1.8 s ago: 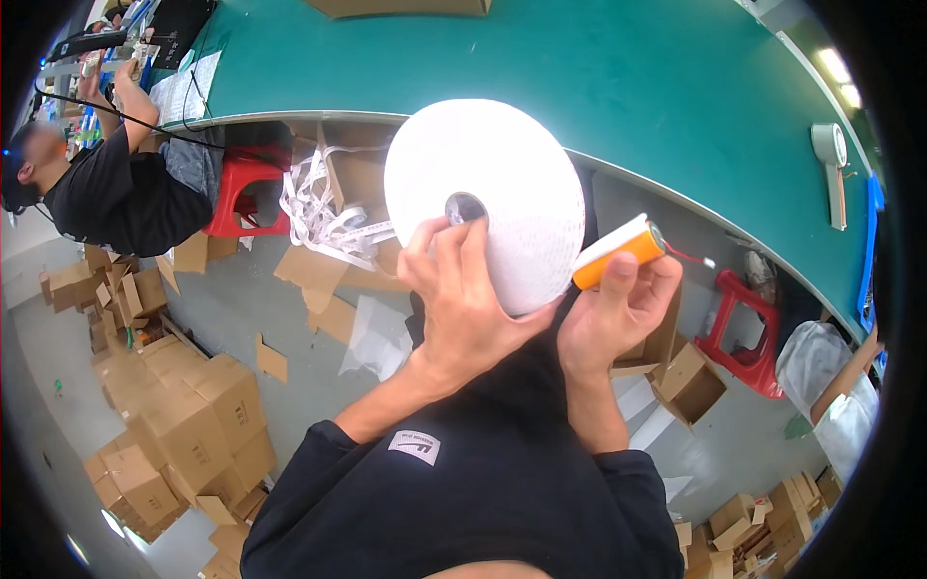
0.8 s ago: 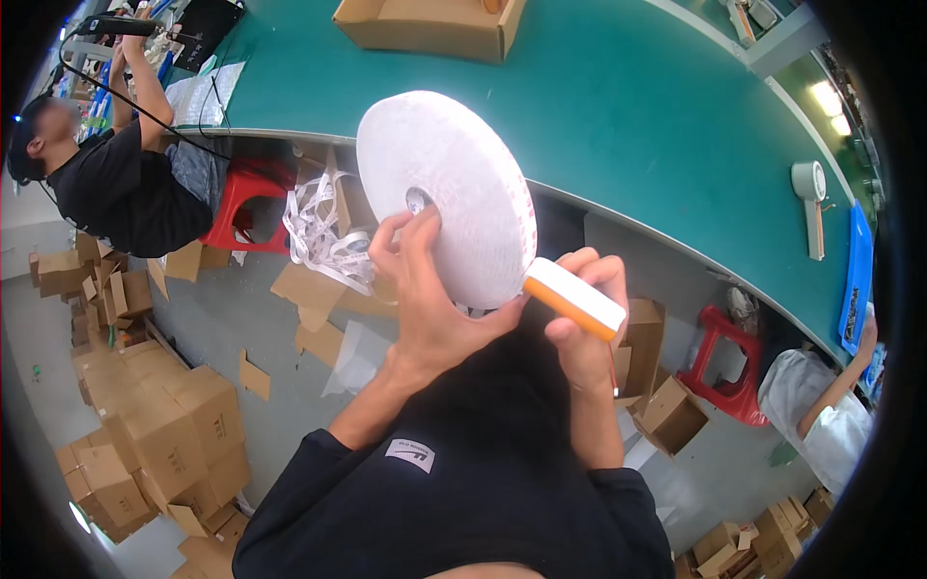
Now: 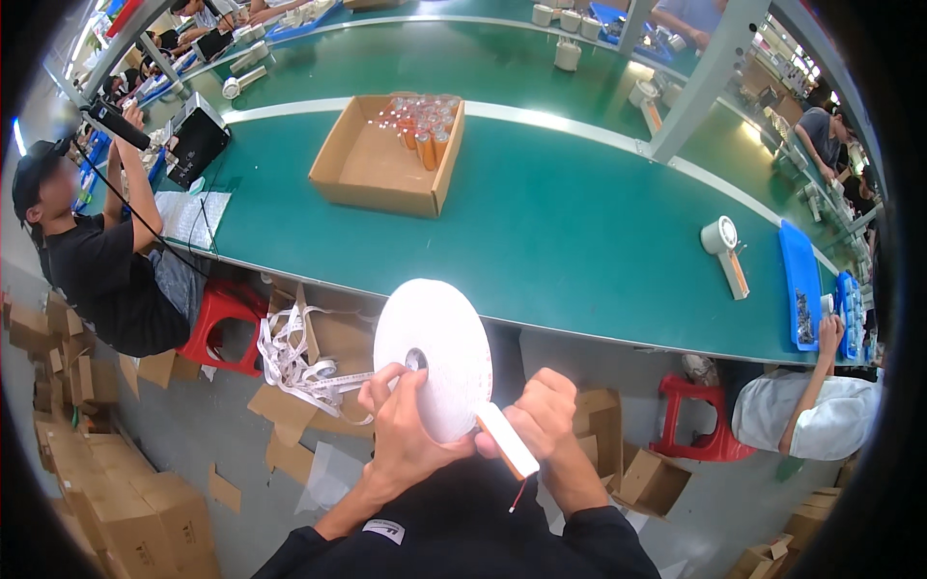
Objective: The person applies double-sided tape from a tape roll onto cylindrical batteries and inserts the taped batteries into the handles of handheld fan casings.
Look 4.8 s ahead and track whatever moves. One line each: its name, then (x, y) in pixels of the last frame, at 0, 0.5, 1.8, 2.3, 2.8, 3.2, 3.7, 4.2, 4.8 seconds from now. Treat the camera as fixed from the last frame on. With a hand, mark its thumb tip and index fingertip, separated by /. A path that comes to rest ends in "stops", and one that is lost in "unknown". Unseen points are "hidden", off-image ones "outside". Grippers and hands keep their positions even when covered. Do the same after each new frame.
white double-sided tape roll: (432, 359) (449, 391) (434, 312) (436, 313) (340, 269) (321, 254) stops
orange cylindrical battery with wire: (505, 440) (623, 365) (575, 324) (550, 333) (577, 209) (538, 157) (515, 173) stops
left hand: (472, 433)/(426, 377) (469, 464)/(438, 408) (477, 399)/(436, 328) (463, 398)/(439, 332) (374, 349)/(342, 276) (380, 261)/(382, 251) (720, 280)/(714, 262) (705, 235)/(697, 205) (746, 167)/(735, 144)
right hand: (465, 434)/(512, 416) (580, 312)/(604, 325) (604, 333)/(574, 269) (548, 322)/(532, 272) (580, 182)/(544, 180) (541, 136)/(523, 147) (515, 154)/(511, 152) stops

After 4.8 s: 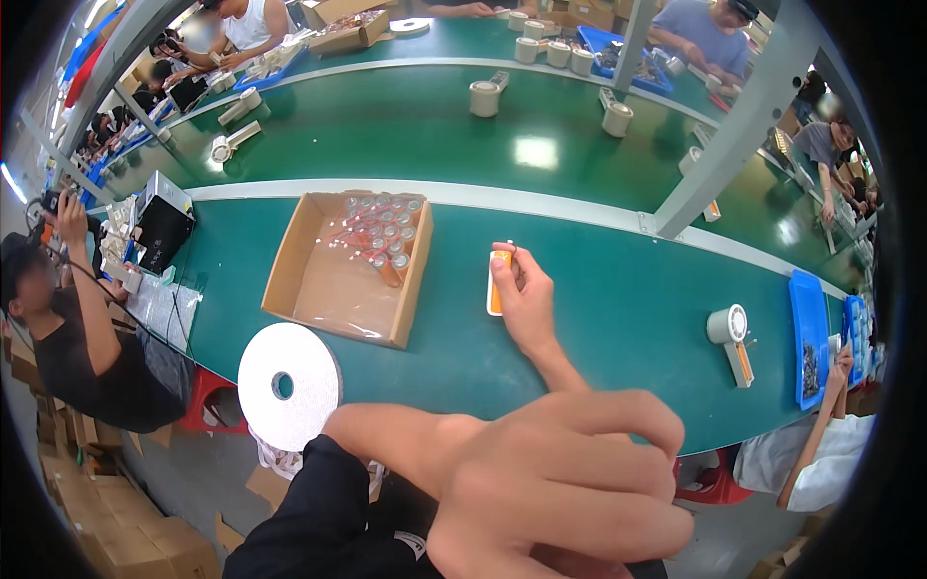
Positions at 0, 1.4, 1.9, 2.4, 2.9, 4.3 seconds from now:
left hand: outside/(711, 572) (711, 576)/(706, 561) outside/(676, 569) outside outside outside

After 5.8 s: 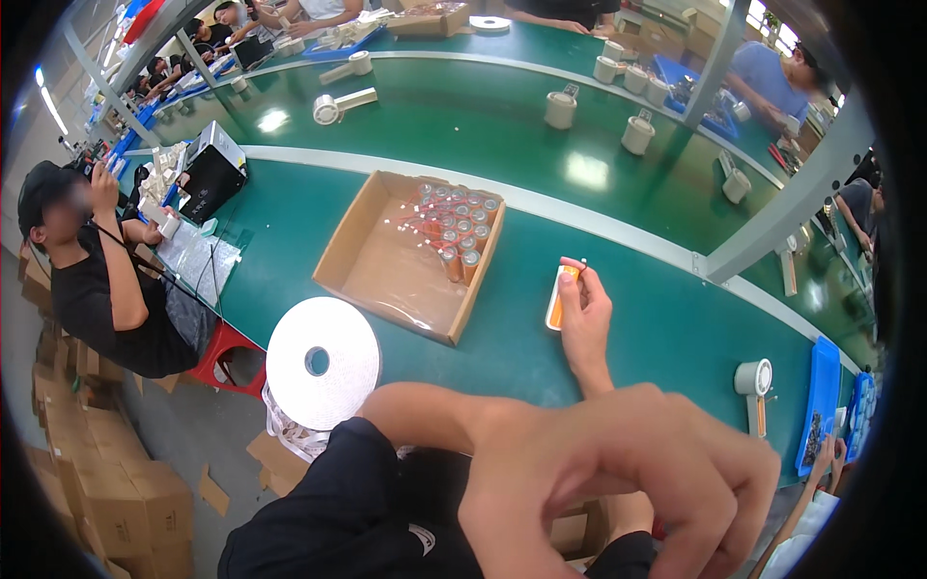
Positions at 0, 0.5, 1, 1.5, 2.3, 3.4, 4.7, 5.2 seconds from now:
orange cylindrical battery with wire: (561, 297) (560, 297) (561, 300) (530, 289) (542, 291) (556, 315) (627, 433) (601, 454)
white handheld fan casing: (340, 106) (340, 106) (340, 106) (340, 106) hidden (364, 115) (566, 409) (536, 431)
left hand: outside outside outside outside (429, 53)/(429, 71) (349, 135)/(344, 99) (561, 426)/(540, 333) (535, 398)/(532, 370)
right hand: (565, 272)/(559, 264) (562, 274)/(558, 265) (563, 272)/(559, 263) (535, 267)/(537, 257) (547, 268)/(548, 260) (554, 296)/(558, 281) (654, 428)/(641, 399) (633, 447)/(626, 414)

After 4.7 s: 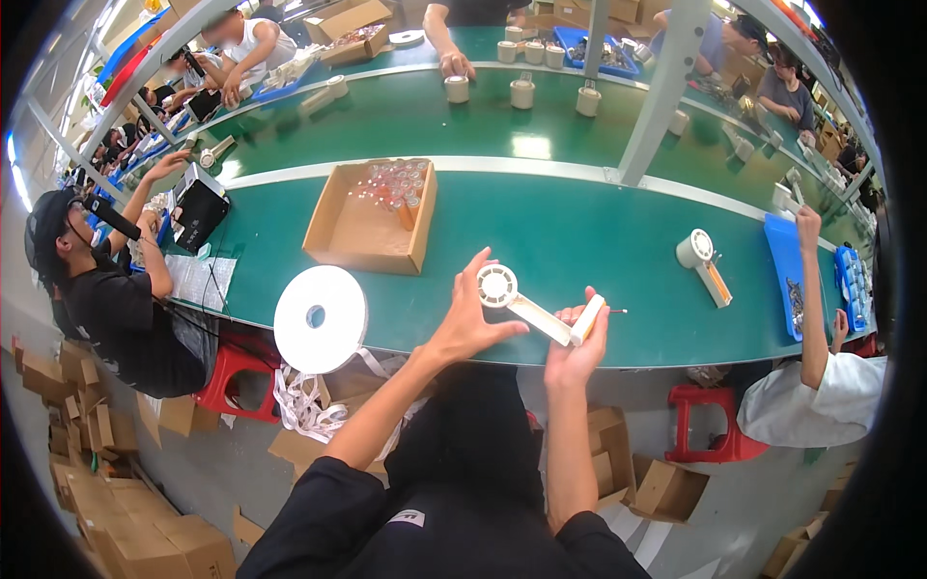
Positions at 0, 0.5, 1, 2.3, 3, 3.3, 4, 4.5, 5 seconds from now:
orange cylindrical battery with wire: (588, 320) (568, 336) (559, 324) hidden (530, 352) (541, 351) (543, 344) (539, 360) (531, 359)
white handheld fan casing: (520, 303) (501, 326) (498, 325) (494, 320) (504, 326) (504, 326) (507, 327) (511, 332) (514, 331)
left hand: (522, 320)/(483, 252) (494, 303)/(484, 280) (487, 291)/(490, 275) (493, 294)/(497, 277) (498, 298)/(501, 279) (494, 297)/(498, 279) (499, 299)/(502, 282) (505, 308)/(511, 286) (508, 305)/(508, 279)
right hand: (610, 309)/(589, 288) (589, 319)/(576, 297) (548, 316)/(555, 291) (506, 345)/(503, 324) (529, 353)/(516, 332) (542, 359)/(531, 335) (538, 351)/(528, 323) (541, 355)/(515, 335) (542, 364)/(514, 334)

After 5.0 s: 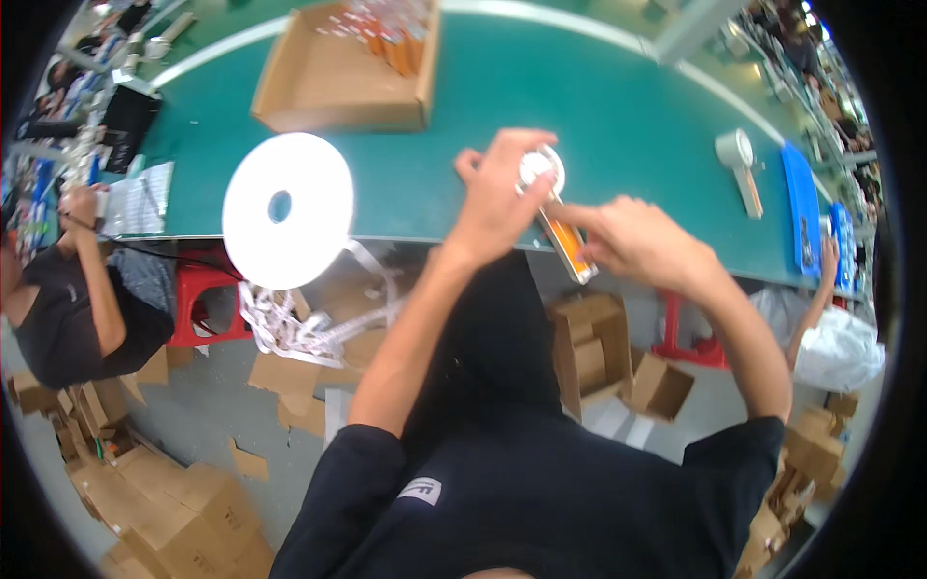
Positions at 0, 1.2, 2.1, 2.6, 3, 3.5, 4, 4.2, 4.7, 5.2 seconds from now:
white double-sided tape roll: (287, 210) (287, 210) (287, 210) (287, 210) (287, 210) (281, 210) (287, 210) (275, 202) (283, 217) (357, 223)
orange cylindrical battery with wire: (569, 246) (651, 104) (653, 113) stops
white handheld fan casing: (555, 211) (643, 81) stops
orange cylindrical battery with wire: hidden hidden (346, 59) (319, 22) (486, 220) (505, 274) (411, 300) (412, 323) (479, 312) (507, 301)
left hand: (547, 177)/(548, 144) (412, 74)/(397, 80) (357, 77)/(327, 61) (338, 27)/(325, 32) (492, 231)/(473, 214) (240, 260)/(223, 274) (281, 295)/(282, 269) (281, 292)/(281, 261) (334, 306)/(303, 258) (385, 323)/(359, 270)
right hand: (588, 255)/(552, 214) (607, 135)/(620, 106) (580, 159)/(584, 142) (581, 155)/(585, 134) (488, 244)/(486, 204) (514, 279)/(500, 249) (416, 308)/(395, 286) (418, 335)/(396, 314) (484, 324)/(468, 289) (511, 309)/(508, 268)

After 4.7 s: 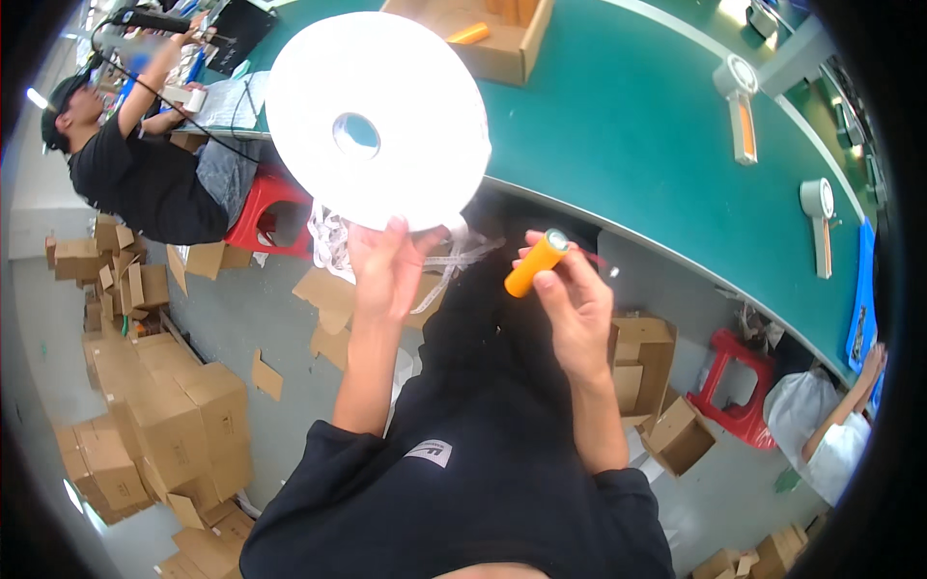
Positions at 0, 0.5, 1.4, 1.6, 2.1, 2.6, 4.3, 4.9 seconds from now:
white double-sided tape roll: (375, 124) (441, 145) (457, 154) (462, 150) (480, 152) (471, 169) (453, 210) (347, 118)
orange cylindrical battery with wire: (536, 263) (566, 257) (567, 238) (572, 234) (586, 227) (600, 221) (818, 200) (655, 94)
left hand: (398, 215)/(383, 170) (441, 242)/(433, 192) (479, 250)/(467, 198) (473, 245)/(466, 197) (484, 243)/(477, 205) (501, 247)/(519, 233) (450, 287)/(480, 272) (352, 155)/(373, 169)
right hand: (537, 275)/(531, 239) (567, 265)/(575, 228) (572, 239)/(573, 212) (575, 235)/(575, 207) (580, 230)/(584, 199) (591, 230)/(615, 202) (802, 155)/(759, 153) (646, 72)/(635, 101)

